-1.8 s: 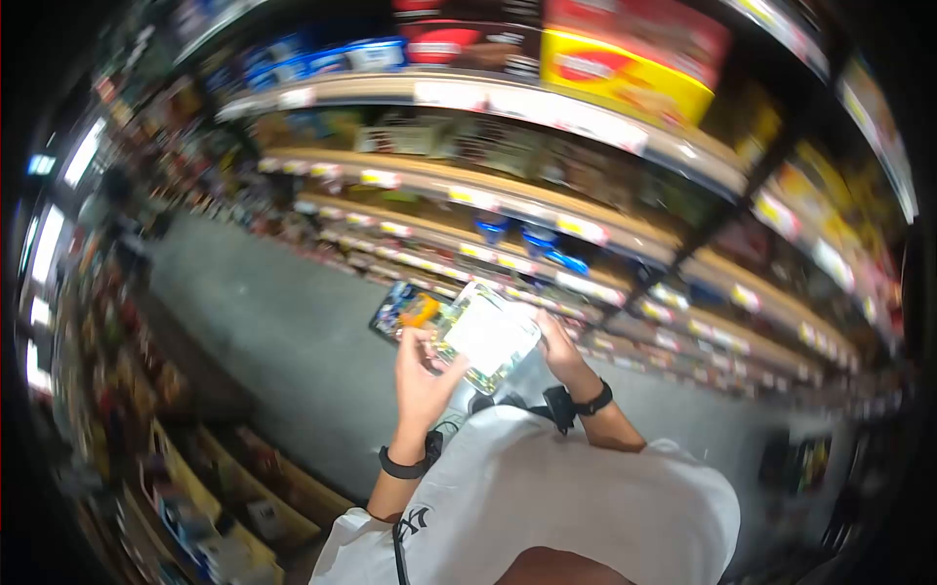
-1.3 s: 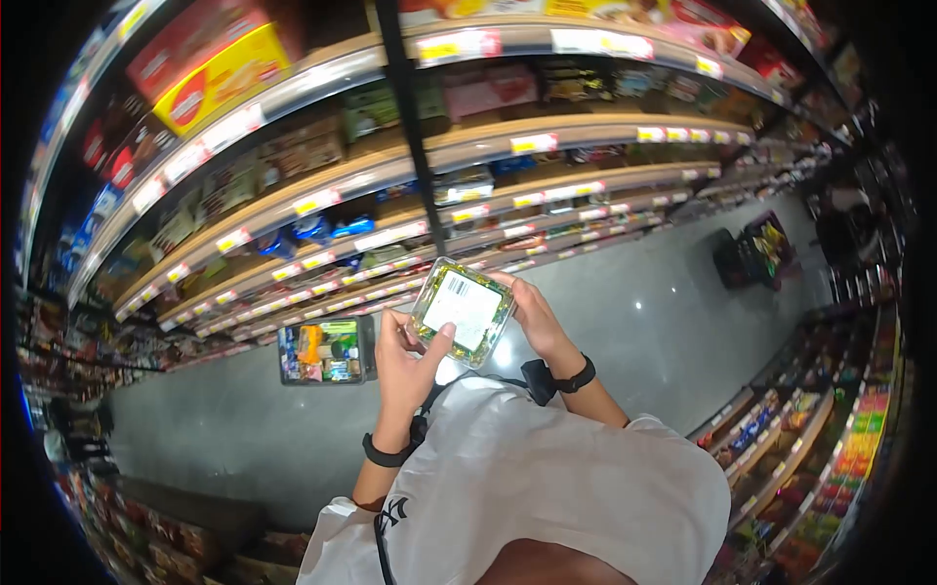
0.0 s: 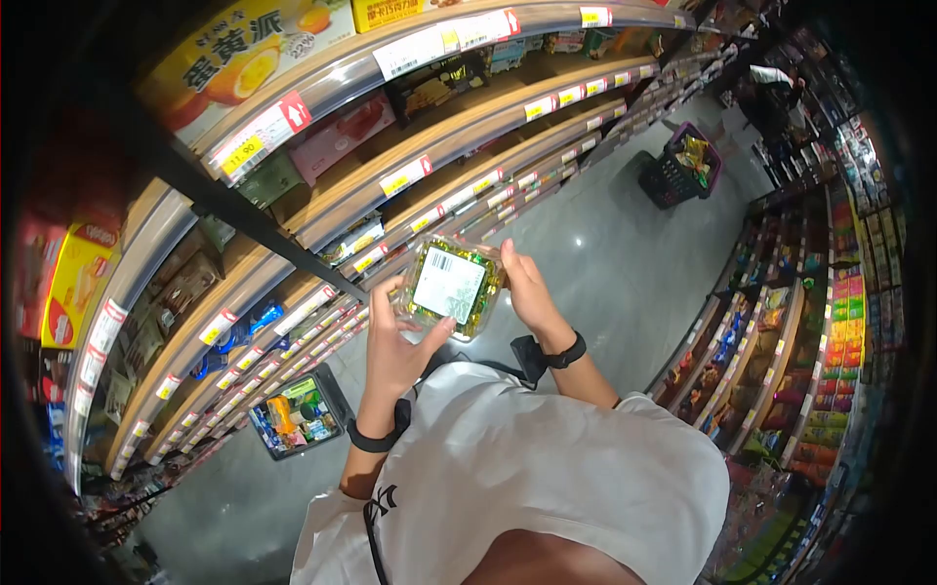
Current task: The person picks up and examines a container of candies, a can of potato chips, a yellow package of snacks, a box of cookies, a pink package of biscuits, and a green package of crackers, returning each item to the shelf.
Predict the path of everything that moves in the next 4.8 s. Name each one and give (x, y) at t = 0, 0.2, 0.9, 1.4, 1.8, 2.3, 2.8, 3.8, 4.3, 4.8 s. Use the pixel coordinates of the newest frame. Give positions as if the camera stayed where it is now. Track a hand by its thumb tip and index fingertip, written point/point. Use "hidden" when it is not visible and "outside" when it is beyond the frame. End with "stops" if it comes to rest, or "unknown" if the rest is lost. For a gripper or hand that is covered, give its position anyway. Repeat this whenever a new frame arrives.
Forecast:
clear candy container with green label: (448, 287) (459, 264) (657, 205) (654, 170) (631, 111) (598, 64) (569, 59) (550, 54) (550, 54) hidden
left hand: (448, 321)/(408, 280) (451, 296)/(418, 254) (656, 198)/(642, 172) (676, 196)/(667, 138) (629, 130)/(613, 83) (593, 78)/(575, 44) (563, 66)/(549, 44) (577, 96)/(563, 79) (589, 393)/(571, 400) unknown
right hand: (505, 239)/(466, 257) (517, 237)/(487, 260) (673, 233)/(672, 208) (654, 194)/(641, 178) (633, 138)/(633, 110) (615, 80)/(612, 54) (588, 64)/(585, 47) (572, 65)/(572, 52) (539, 234)/(531, 231) (503, 436)/(486, 442)

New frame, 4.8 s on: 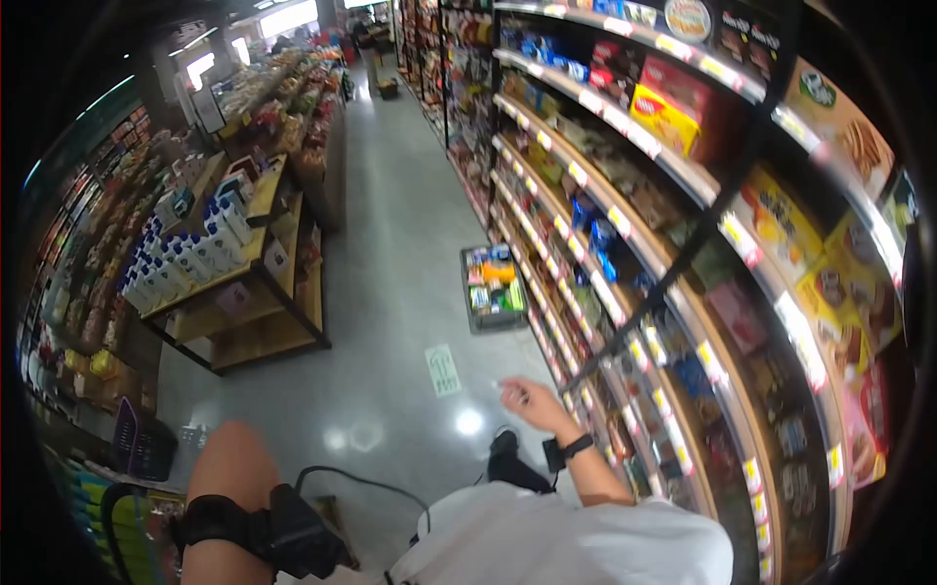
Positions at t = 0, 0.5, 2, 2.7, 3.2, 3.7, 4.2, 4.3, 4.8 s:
green and cream snack can: hidden hidden hidden hidden hidden hidden hidden (492, 286) (460, 232)
right hand: (505, 399)/(503, 384) (514, 296)/(514, 289) (389, 217)/(390, 221) (422, 174)/(426, 177) (457, 195)/(465, 203) (468, 235)/(476, 241) (491, 292)/(504, 294) (492, 290)/(505, 292) (451, 224)/(459, 237)

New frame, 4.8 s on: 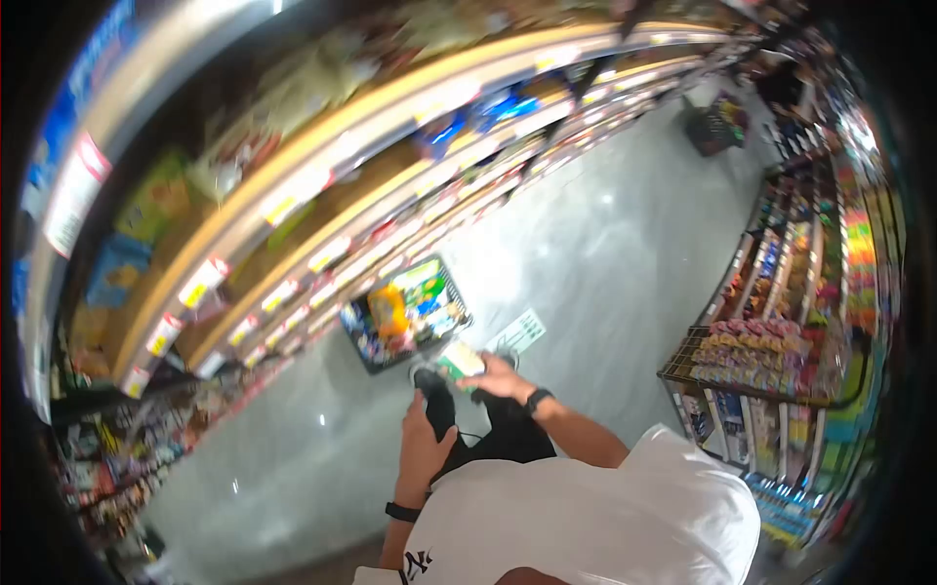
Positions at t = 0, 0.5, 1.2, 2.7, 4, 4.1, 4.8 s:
green and cream snack can: (461, 363) (671, 404) (773, 310) (797, 168) (755, 67) (751, 66) (759, 68)
left hand: (456, 433)/(417, 392) (663, 446)/(675, 371) (777, 331)/(745, 272) (756, 81)/(745, 67) (706, 1)/outside (705, 0)/outside outside
right hand: (461, 383)/(463, 362) (682, 418)/(671, 393) (780, 337)/(784, 298) (798, 178)/(798, 164) (761, 76)/(753, 64) (759, 76)/(749, 61) (765, 80)/(757, 63)

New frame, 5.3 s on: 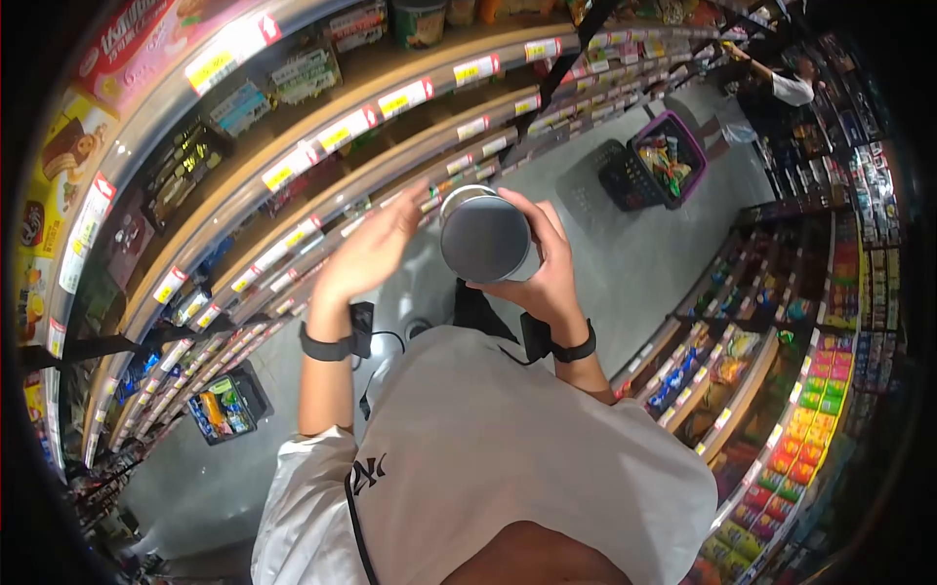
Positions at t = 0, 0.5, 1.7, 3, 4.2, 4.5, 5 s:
green and cream snack can: (483, 234) (460, 305) (582, 392) (449, 11) (415, 16) stops
left hand: (412, 207)/(423, 188) (466, 357)/(419, 269) (586, 423)/(582, 379) (449, 49)/(436, 19) (439, 254)/(412, 239) (465, 384)/(444, 378) (483, 480)/(470, 474)
right hand: (477, 282)/(502, 195) (483, 369)/(494, 286) (573, 428)/(589, 356) (473, 6)/outside (491, 93)/(499, 63) (433, 249)/(424, 225) (390, 474)/(385, 474)

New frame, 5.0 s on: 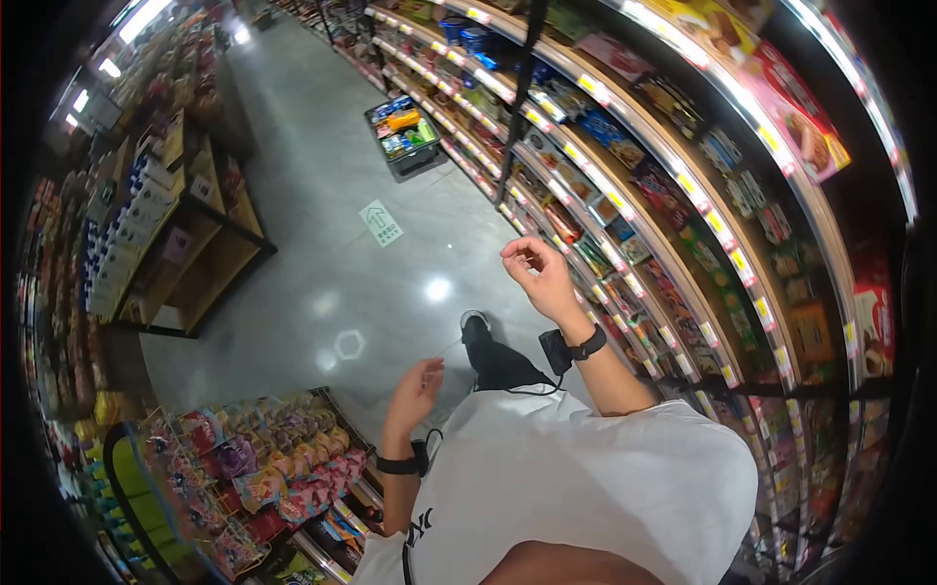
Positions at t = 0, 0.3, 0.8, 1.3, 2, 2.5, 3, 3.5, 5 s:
clear candy container with blue label: hidden hidden (395, 145) (395, 145) (395, 145) (395, 145) (392, 131) (372, 97) (321, 106)
left hand: (440, 373)/(440, 360) (384, 304)/(389, 296) (285, 219)/(290, 217) (258, 139)/(263, 142) (319, 89)/(322, 98) (322, 121)/(312, 127) (316, 119)/(306, 125) (310, 92)/(302, 101) (314, 91)/(337, 80)
right hand: (507, 262)/(505, 256) (439, 208)/(438, 204) (301, 143)/(300, 143) (296, 82)/(295, 82) (380, 93)/(385, 99) (387, 140)/(405, 151) (380, 129)/(408, 136) (362, 95)/(397, 99) (312, 134)/(330, 132)

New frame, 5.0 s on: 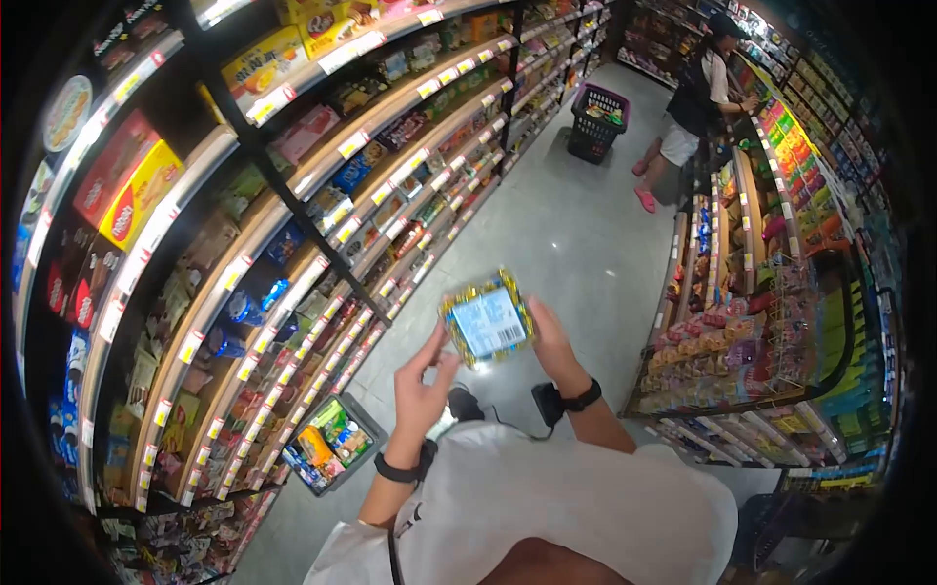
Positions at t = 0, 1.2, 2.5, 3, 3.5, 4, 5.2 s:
clear candy container with blue label: (486, 320) (565, 139) (489, 41) (422, 43) (415, 56) (409, 63) (429, 42)
left hand: (456, 358)/(437, 321) (527, 147)/(524, 155) (480, 70)/(458, 60) (411, 63)/(393, 60) (399, 72)/(385, 74) (392, 77)/(376, 82) (515, 168)/(501, 170)
right hand: (533, 301)/(509, 304) (576, 167)/(567, 146) (499, 72)/(487, 70) (438, 42)/(429, 35) (428, 48)/(423, 49) (429, 43)/(422, 44) (524, 148)/(516, 158)

